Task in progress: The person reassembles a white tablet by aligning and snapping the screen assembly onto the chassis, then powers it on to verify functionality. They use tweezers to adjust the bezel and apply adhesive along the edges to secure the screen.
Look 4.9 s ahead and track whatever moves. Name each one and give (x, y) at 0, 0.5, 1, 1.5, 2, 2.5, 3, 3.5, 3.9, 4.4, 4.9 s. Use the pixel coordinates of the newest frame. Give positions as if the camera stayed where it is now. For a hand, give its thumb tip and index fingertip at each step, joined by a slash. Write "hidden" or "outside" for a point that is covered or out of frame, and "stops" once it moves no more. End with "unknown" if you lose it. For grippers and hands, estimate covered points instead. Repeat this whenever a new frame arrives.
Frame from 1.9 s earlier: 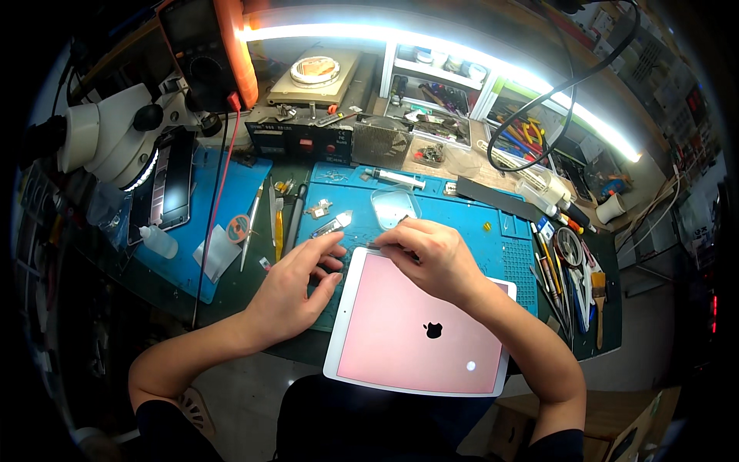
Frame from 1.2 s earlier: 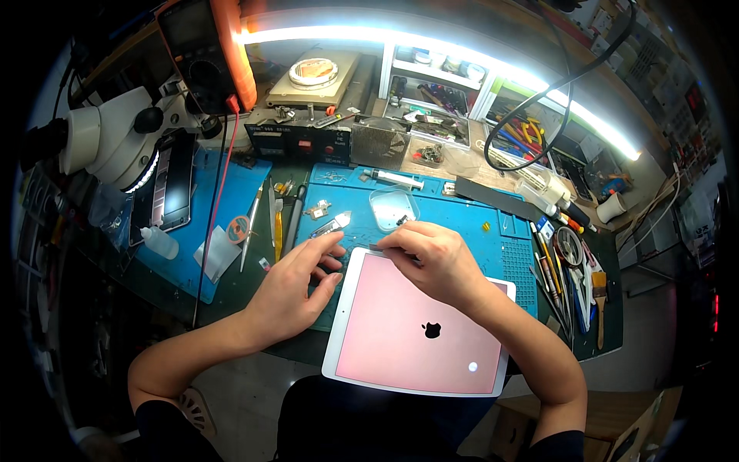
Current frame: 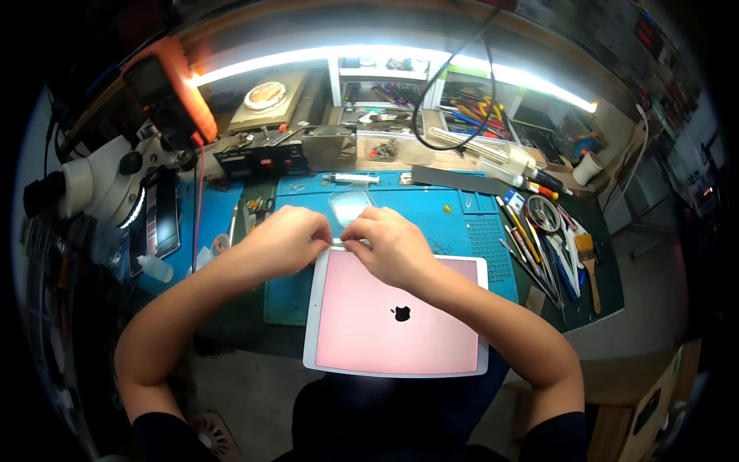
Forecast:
white tablet: (397, 313) (395, 312) (395, 308) (395, 308) (395, 308) (395, 308) (398, 309) (396, 302) (398, 299) (402, 299) (398, 290)
small white adhesive strip: (338, 241) (335, 241) (336, 240) (336, 238) (336, 238) (340, 231) (408, 220) stops
left hand: (323, 246)/(323, 243) (322, 243)/(319, 245) (320, 243)/(320, 243) (320, 243)/(320, 244) (322, 249)/(319, 244) (327, 245)/(315, 244) (334, 239)/(315, 242) (331, 232)/(313, 238) (324, 234)/(311, 241) (309, 264)/(308, 256) (296, 300)/(297, 243)
right hand: (349, 245)/(349, 241) (346, 243)/(346, 240) (348, 240)/(347, 234) (347, 239)/(346, 234) (346, 238)/(345, 234) (352, 230)/(351, 226) (412, 372)/(409, 328) (423, 362)/(411, 330) (420, 358)/(413, 324) (430, 352)/(428, 322) (440, 324)/(455, 297)

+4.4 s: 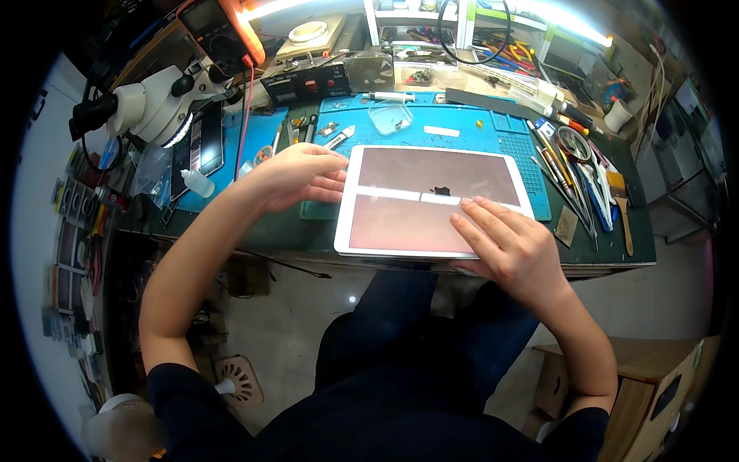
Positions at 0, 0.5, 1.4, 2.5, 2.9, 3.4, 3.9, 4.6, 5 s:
white tablet: (435, 200) (430, 176) (422, 167) (443, 174) (445, 173) (451, 173) (427, 193) (413, 209) (411, 213)
left hand: (347, 164)/(347, 165) (332, 183)/(337, 143) (326, 171)/(343, 154) (321, 207)/(325, 195) (309, 194)/(314, 178) (298, 183)/(301, 168) (281, 211)/(285, 204) (298, 198)/(295, 195) (310, 200)/(303, 211)
right hand: (461, 258)/(460, 219) (471, 215)/(485, 181) (475, 204)/(492, 173) (464, 222)/(524, 167) (502, 215)/(551, 181) (501, 209)/(553, 173) (465, 253)/(522, 229) (452, 281)/(492, 270) (447, 288)/(491, 285)

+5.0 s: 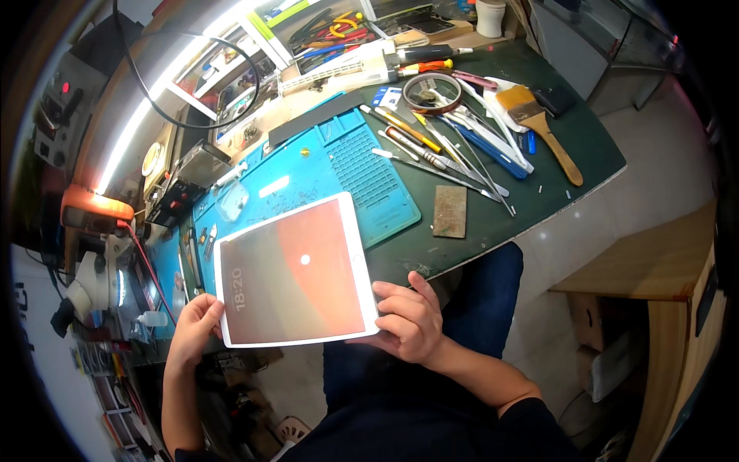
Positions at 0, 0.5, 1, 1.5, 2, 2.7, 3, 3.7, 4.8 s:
white tablet: (291, 276) (295, 276) (303, 274) (308, 273) (307, 273) (296, 264) (295, 262) (301, 267) (318, 265)
long metal tweezers: (486, 176) (486, 176) (486, 176) (482, 159) (453, 297) (428, 275) (397, 257) (427, 217) (468, 295)
left hand: (219, 301)/(222, 310) (221, 301)/(223, 308) (225, 302)/(224, 306) (228, 302)/(225, 306) (227, 303)/(225, 306) (228, 298)/(229, 304) (222, 288)/(223, 292) (239, 301)/(246, 313) (242, 314)/(243, 318)
right hand: (348, 335)/(383, 320) (355, 336)/(387, 320) (418, 307)/(436, 290) (492, 168)/(473, 139) (425, 315)/(432, 266) (382, 250)/(385, 216) (371, 246)/(377, 211) (400, 200)/(402, 171) (428, 273)/(418, 257)

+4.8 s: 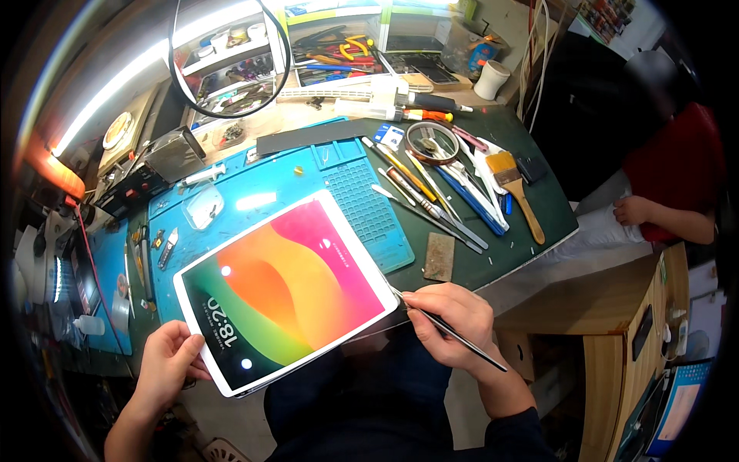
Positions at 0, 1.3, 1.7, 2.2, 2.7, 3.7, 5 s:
long metal tweezers: (450, 331) (445, 331) (441, 328) (437, 325) (446, 327) (439, 325) (445, 322)
right hand: (414, 311)/(411, 296) (408, 302)/(403, 289) (405, 301)/(399, 286) (401, 298)/(396, 282) (410, 301)/(405, 287) (403, 297)/(397, 284) (408, 304)/(404, 287)

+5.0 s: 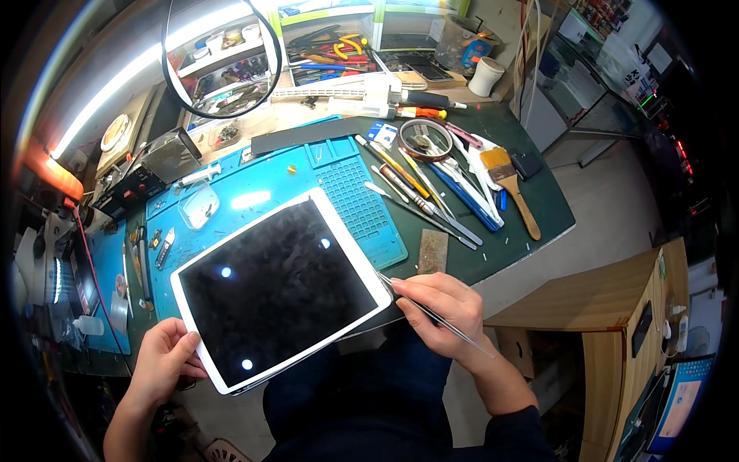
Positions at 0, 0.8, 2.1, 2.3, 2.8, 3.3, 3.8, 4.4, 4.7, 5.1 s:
white tablet: (279, 290) (280, 289) (263, 302) (257, 298) (255, 294) (270, 295) (268, 296) (267, 295) (258, 296) (246, 300)
long metal tweezers: (439, 319) (434, 319) (447, 225) stops
left hand: (195, 332)/(195, 339) (195, 333)/(195, 340) (193, 340)/(198, 324) (194, 326)/(198, 318) (200, 296)/(192, 291) (199, 296)/(192, 294) (199, 299)/(190, 298) (199, 300)/(192, 298) (191, 302)/(187, 295) (188, 288)/(187, 280)
right hand: (402, 300)/(398, 283) (397, 296)/(391, 280) (275, 380)/(242, 355) (268, 359)/(238, 348) (276, 352)/(243, 346) (267, 359)/(237, 350) (265, 361)/(236, 352) (266, 360)/(238, 353) (269, 355)/(247, 348) (284, 351)/(261, 346)

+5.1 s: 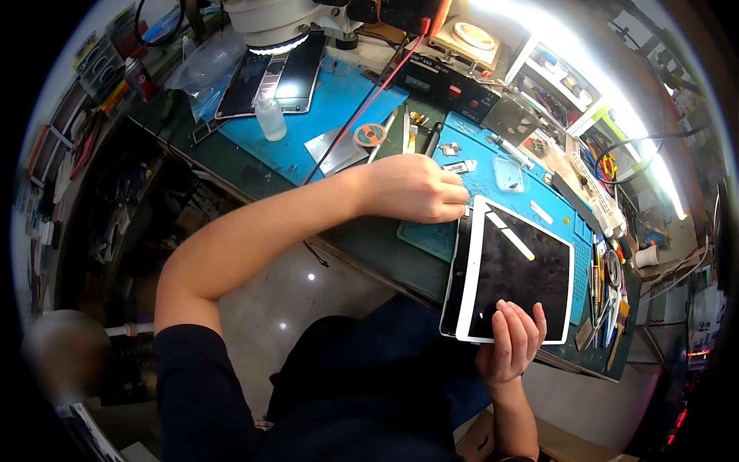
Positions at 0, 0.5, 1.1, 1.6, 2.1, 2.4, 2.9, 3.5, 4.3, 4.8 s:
left hand: (439, 209)/(448, 205) (445, 205)/(451, 201) (433, 204)/(445, 202) (429, 198)/(436, 198) (428, 199)/(438, 198) (441, 223)/(438, 226) (432, 240)/(431, 239) (421, 235)/(421, 233) (424, 243)/(430, 240) (426, 245)/(430, 240)
right hand: (498, 326)/(495, 312) (499, 327)/(497, 317) (479, 326)/(480, 317) (473, 326)/(472, 314) (472, 324)/(470, 315) (471, 327)/(470, 315) (560, 319)/(566, 305) (563, 314)/(565, 299) stops

